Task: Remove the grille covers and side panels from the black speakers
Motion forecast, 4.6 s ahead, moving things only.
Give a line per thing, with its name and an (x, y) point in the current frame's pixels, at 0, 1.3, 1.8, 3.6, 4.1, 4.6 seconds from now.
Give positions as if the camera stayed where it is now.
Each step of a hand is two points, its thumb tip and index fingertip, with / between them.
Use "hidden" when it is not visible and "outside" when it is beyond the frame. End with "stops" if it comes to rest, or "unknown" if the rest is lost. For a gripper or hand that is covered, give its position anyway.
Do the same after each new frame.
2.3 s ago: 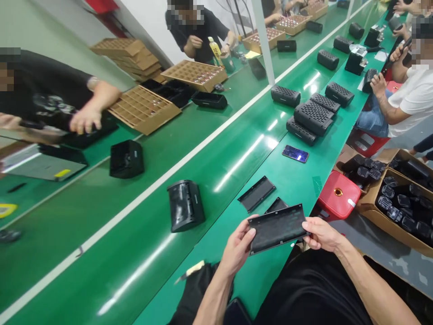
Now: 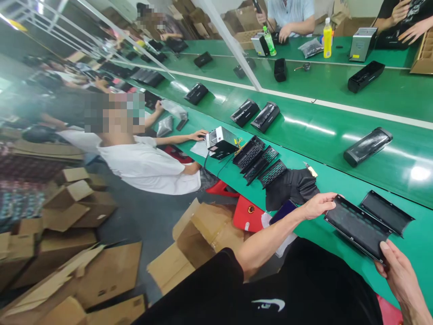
black perforated grille cover: (357, 227) (362, 217) (329, 177) (345, 194) (348, 205) (349, 187)
black speaker: (368, 147) (368, 147) (368, 147) (358, 182) (357, 187) (361, 181)
left hand: (341, 207)/(345, 201) (331, 197)/(343, 189) (317, 175)/(331, 171) (340, 180)/(366, 184) (346, 181)/(365, 180) (350, 179)/(356, 167)
right hand: (378, 243)/(376, 248) (384, 229)/(380, 235) (388, 168)/(389, 172) unknown

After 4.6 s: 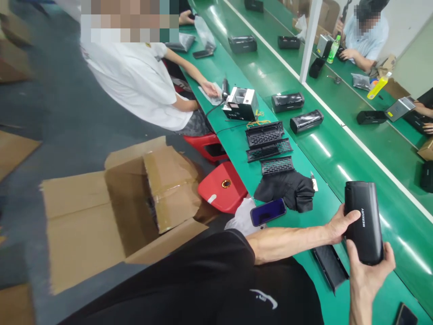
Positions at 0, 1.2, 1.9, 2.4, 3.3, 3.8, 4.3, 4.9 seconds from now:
black perforated grille cover: (348, 221) (346, 241) (344, 261) (332, 258) hidden hidden hidden (426, 242)
black speaker: (363, 222) (363, 241) (352, 252) (337, 251) hidden hidden (411, 236) (411, 236)
black speaker: (306, 121) (306, 121) (306, 121) (306, 121) (306, 121) (306, 121) (315, 135) (396, 281)
left hand: (357, 216)/(357, 206) (342, 221)/(347, 215) (337, 237)/(345, 207) (333, 222)/(327, 210) (321, 230)/(316, 230) (303, 169)/(300, 163) (306, 145)/(296, 133) (356, 292)/(359, 271)

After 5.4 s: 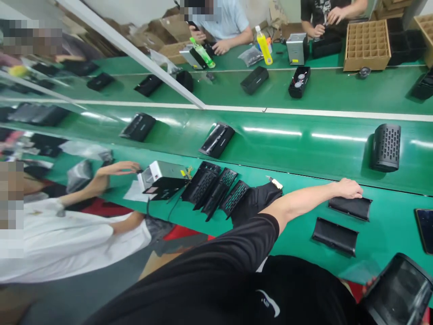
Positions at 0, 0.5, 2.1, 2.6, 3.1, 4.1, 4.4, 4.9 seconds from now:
black perforated grille cover: (350, 205) (327, 211) (315, 224) (323, 222) (326, 235) (319, 236) (325, 238) (340, 218)
black speaker: (375, 239) (379, 248) (366, 236) (350, 223) (351, 218) (343, 216) (346, 219) (349, 212)
left hand: (360, 198)/(356, 199) (327, 195)/(325, 201) (312, 198)/(334, 214) (324, 198)/(346, 212) (328, 198)/(343, 197) (306, 216)/(318, 172) (318, 210)/(322, 179) (319, 201)/(328, 213)

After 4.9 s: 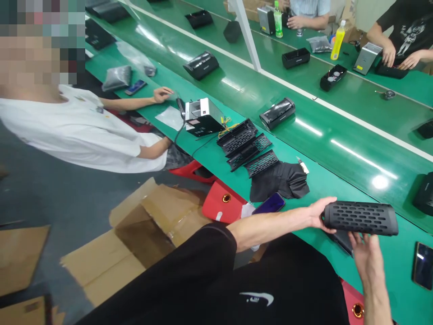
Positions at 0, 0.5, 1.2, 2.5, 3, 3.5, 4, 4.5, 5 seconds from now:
black perforated grille cover: (360, 218) (340, 237) (345, 244) (351, 220) (371, 206) (393, 190) (413, 176) stops
black perforated grille cover: (342, 241) (342, 241) (342, 241) (342, 241) (342, 241) (342, 241) (342, 241) (333, 238) (339, 230)
black speaker: (360, 218) (353, 237) (351, 234) (350, 222) (379, 199) (409, 177) stops
black speaker: (277, 114) (277, 114) (277, 114) (277, 114) (277, 114) (286, 119) (365, 196) (369, 235) (373, 278)
left hand: (338, 198)/(340, 212) (346, 225)/(356, 196) (336, 215)/(338, 196) (340, 195)/(335, 193) (307, 158)/(304, 157) (288, 132)/(275, 116) (351, 210)/(345, 191) (346, 236)/(343, 233) (344, 217)/(339, 218)
right hand: (371, 230)/(369, 221) (353, 249)/(368, 222) (367, 255)/(375, 242) (364, 238)/(356, 234) unknown

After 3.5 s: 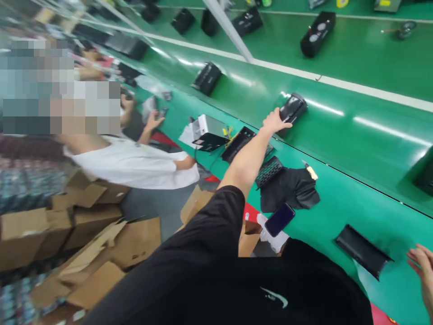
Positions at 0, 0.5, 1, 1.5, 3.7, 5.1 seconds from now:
black perforated grille cover: (363, 251) (363, 251) (358, 245) (362, 242) (374, 243) (379, 253)
black speaker: (291, 111) (399, 220) (406, 272) (413, 321) (389, 252) (397, 268)
left hand: (295, 126)/(278, 110) (375, 234)/(369, 200) (374, 247)/(370, 242) (370, 230)/(363, 229) (382, 214)/(390, 213) (362, 238)/(369, 205)
right hand: (416, 258)/(416, 258) (399, 247)/(391, 225) unknown

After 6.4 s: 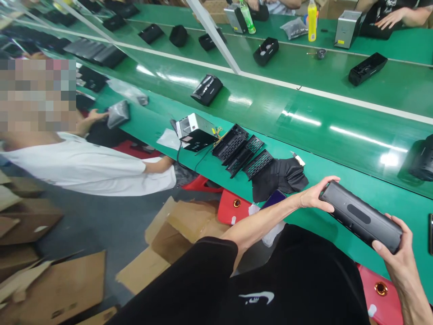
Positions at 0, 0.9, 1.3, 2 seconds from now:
black perforated grille cover: (354, 227) (347, 227) (351, 217) (339, 224)
black speaker: (361, 217) (350, 216) (357, 208) (342, 216)
left hand: (334, 213)/(340, 180) (331, 205)/(333, 185) (342, 196)/(341, 182) (322, 216)/(326, 209)
right hand: (372, 241)/(393, 219) (369, 230)/(379, 215) (374, 211)/(376, 206) (346, 232)/(352, 222)

